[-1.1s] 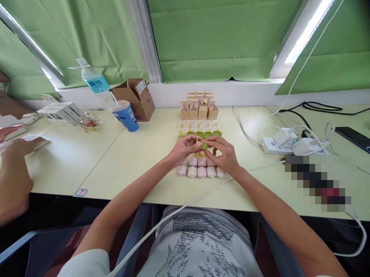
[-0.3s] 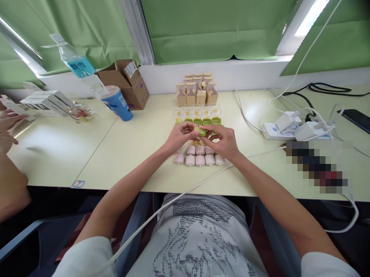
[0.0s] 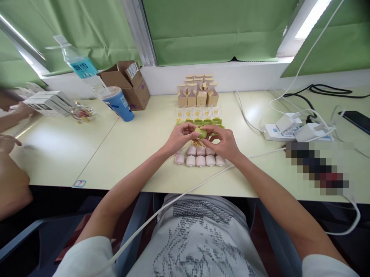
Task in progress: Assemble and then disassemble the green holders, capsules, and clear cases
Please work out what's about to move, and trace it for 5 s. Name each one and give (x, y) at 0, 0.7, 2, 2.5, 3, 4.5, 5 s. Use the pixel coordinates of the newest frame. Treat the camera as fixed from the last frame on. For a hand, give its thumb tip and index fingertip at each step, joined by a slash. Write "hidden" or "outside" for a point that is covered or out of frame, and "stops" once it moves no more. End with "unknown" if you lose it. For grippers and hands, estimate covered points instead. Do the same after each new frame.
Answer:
green holder: (202, 133) (202, 134) (200, 132) (184, 116) (189, 123) hidden hidden
small yellow ring clip: (197, 131) (197, 132) (194, 129) (179, 117) hidden hidden hidden
long white cable: (185, 193) (185, 193) (185, 193) (166, 145) (181, 164) stops
left hand: (203, 134)/(198, 131) (204, 135)/(199, 129) (199, 129)/(194, 130) (180, 111)/(177, 116) (188, 120)/(186, 121) unknown
right hand: (200, 139)/(199, 130) (200, 139)/(198, 131) (197, 137)/(198, 125) (199, 217)/(175, 217) (228, 133)/(218, 129) unknown

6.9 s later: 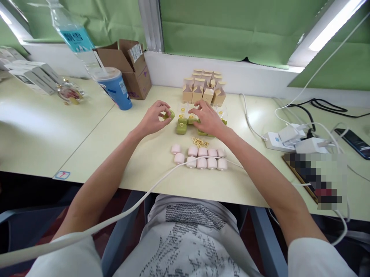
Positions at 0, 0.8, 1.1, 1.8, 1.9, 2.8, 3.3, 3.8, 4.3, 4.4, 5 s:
green holder: (168, 115) (191, 120) (199, 120) (201, 130) (202, 129) (204, 139) (204, 141) (203, 142) (204, 141) (204, 141) (208, 138)
left hand: (172, 118)/(169, 117) (194, 128)/(196, 111) (201, 127)/(202, 115) (203, 136)/(206, 122) (206, 139)/(208, 122) (206, 145)/(213, 133) (208, 144)/(216, 137) (208, 144)/(215, 139) (211, 143)/(218, 137) (211, 143)/(216, 138) (210, 138)/(213, 130)
right hand: (196, 120)/(189, 113) (214, 139)/(208, 142) (212, 143)/(209, 148) (218, 132)/(211, 133) (214, 135)/(207, 138) (212, 143)/(204, 147) (211, 145)/(204, 149) (211, 145)/(205, 151) (214, 142)/(209, 149) (213, 143)/(208, 150) (222, 139)/(210, 136)

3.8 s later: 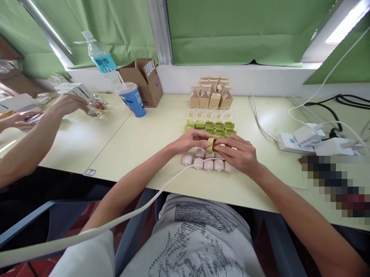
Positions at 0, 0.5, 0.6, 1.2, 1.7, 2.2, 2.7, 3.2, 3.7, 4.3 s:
green holder: (211, 145) (213, 144) (214, 145) (213, 140) (212, 138) (214, 138) (215, 135) (218, 138) (221, 139) (200, 127)
small yellow ring clip: hidden hidden hidden hidden (206, 135) (209, 135) (210, 135) (211, 139) (214, 137) (199, 124)
left hand: (212, 145)/(220, 141) (215, 144)/(222, 139) (215, 144)/(222, 139) (214, 139)/(218, 132) (214, 144)/(213, 133) (215, 143)/(211, 133) (216, 137)/(210, 136) (217, 140)/(210, 140) (213, 133)/(207, 135) (192, 138)/(189, 116)
right hand: (216, 146)/(210, 152) (219, 143)/(214, 151) (218, 144)/(213, 151) (227, 140)/(214, 138) (216, 142)/(211, 137) (216, 144)/(214, 140) (216, 141)/(217, 139) (212, 146)/(215, 127) (215, 144)/(220, 135) (196, 133)/(198, 126)

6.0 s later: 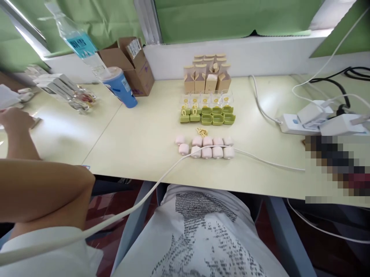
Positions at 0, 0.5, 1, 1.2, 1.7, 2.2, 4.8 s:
green holder: (206, 120) (206, 120) (206, 120) (206, 120) (206, 120) (206, 120) (262, 189)
long white cable: (188, 155) (188, 155) (188, 155) (198, 148) (208, 199) (208, 200) hidden

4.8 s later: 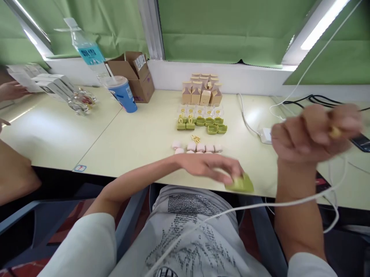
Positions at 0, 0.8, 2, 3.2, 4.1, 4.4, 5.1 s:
green holder: (240, 184) (317, 263) (202, 127) (206, 133) (207, 129) (206, 129) (208, 126)
small yellow ring clip: hidden (254, 90) (208, 129) hidden (201, 128) stops
long white cable: hidden (231, 237) (222, 205) stops
left hand: (235, 185)/(232, 179) outside/(298, 256) (204, 133)/(207, 119) (202, 136)/(215, 125) (209, 129)/(202, 128) (209, 132)/(203, 127) (209, 129)/(203, 132)

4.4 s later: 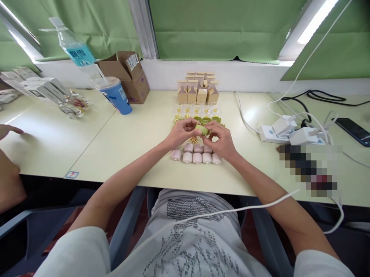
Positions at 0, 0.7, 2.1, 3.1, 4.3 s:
green holder: (202, 130) (204, 127) (233, 109) (197, 119) (198, 120)
green holder: (198, 119) (198, 119) hidden (164, 108) (166, 109)
small yellow ring clip: (196, 129) (198, 129) (235, 99) (197, 113) (198, 114)
long white cable: (223, 212) (223, 212) (223, 212) (223, 212) (224, 204)
right hand: (202, 136)/(200, 134) (200, 133)/(204, 122) (227, 110)/(235, 104) (198, 111)/(200, 106) (285, 185)/(276, 183)

